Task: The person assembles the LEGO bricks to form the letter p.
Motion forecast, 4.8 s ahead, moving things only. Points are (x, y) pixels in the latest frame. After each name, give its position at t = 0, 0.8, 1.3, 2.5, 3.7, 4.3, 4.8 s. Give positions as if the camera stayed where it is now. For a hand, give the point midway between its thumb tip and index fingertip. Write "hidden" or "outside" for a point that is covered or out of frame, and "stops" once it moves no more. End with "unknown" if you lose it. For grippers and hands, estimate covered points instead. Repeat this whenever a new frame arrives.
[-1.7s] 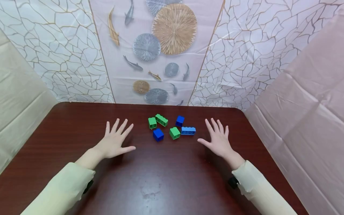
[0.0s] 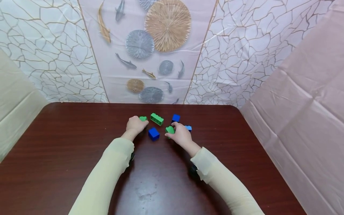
green square brick: (144, 119) (137, 129) (141, 137) (158, 154) stops
green square brick: (170, 130) (171, 131) (174, 129) (179, 130) (169, 135) (163, 140) (160, 144)
left hand: (148, 123) (140, 130) (145, 138) (161, 155) stops
right hand: (172, 129) (175, 129) (179, 126) (184, 128) (172, 135) (167, 140) (164, 144)

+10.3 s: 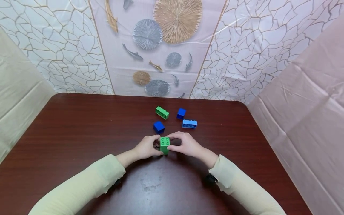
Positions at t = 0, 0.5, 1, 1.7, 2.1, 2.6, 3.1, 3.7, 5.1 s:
light blue long brick: (189, 124) (189, 124) (189, 124) (189, 124) (190, 125) (191, 124) (186, 124) (174, 132) (170, 139)
left hand: (166, 149) (168, 146) (167, 148) (166, 148) (166, 148) (168, 147) (171, 143) stops
right hand: (169, 142) (170, 143) (182, 127) (193, 121) (194, 125) (193, 123) (187, 123) (174, 132) (170, 139)

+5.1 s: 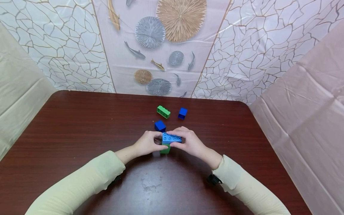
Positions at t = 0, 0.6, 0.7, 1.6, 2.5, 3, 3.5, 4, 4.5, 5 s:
dark blue square brick: (160, 126) (160, 126) (160, 126) (160, 126) (160, 126) (160, 126) (160, 126) (163, 127) (166, 127) (173, 124)
right hand: (172, 139) (170, 137) (169, 137) (172, 138) (174, 139) (176, 119) (165, 122) (166, 127) (169, 125) (174, 123)

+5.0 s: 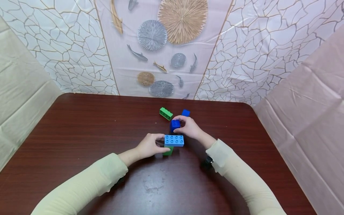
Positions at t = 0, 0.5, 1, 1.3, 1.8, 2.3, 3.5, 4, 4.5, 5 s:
dark blue square brick: (175, 125) (181, 121) (179, 122) (176, 127) (172, 133) stops
right hand: (176, 125) (181, 120) (180, 122) (176, 126) (173, 132) (172, 133) (171, 133) (170, 135) (174, 134) (175, 135)

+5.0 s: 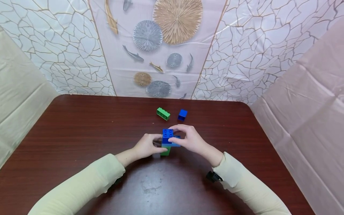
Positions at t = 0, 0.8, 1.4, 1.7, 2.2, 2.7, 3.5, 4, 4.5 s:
dark blue square brick: (183, 115) (183, 115) (183, 115) (183, 115) (183, 115) (182, 115) (184, 117) (185, 114) (182, 123)
right hand: (172, 135) (172, 135) (181, 120) (189, 109) (189, 110) (188, 114) (188, 116) (189, 113) (188, 121)

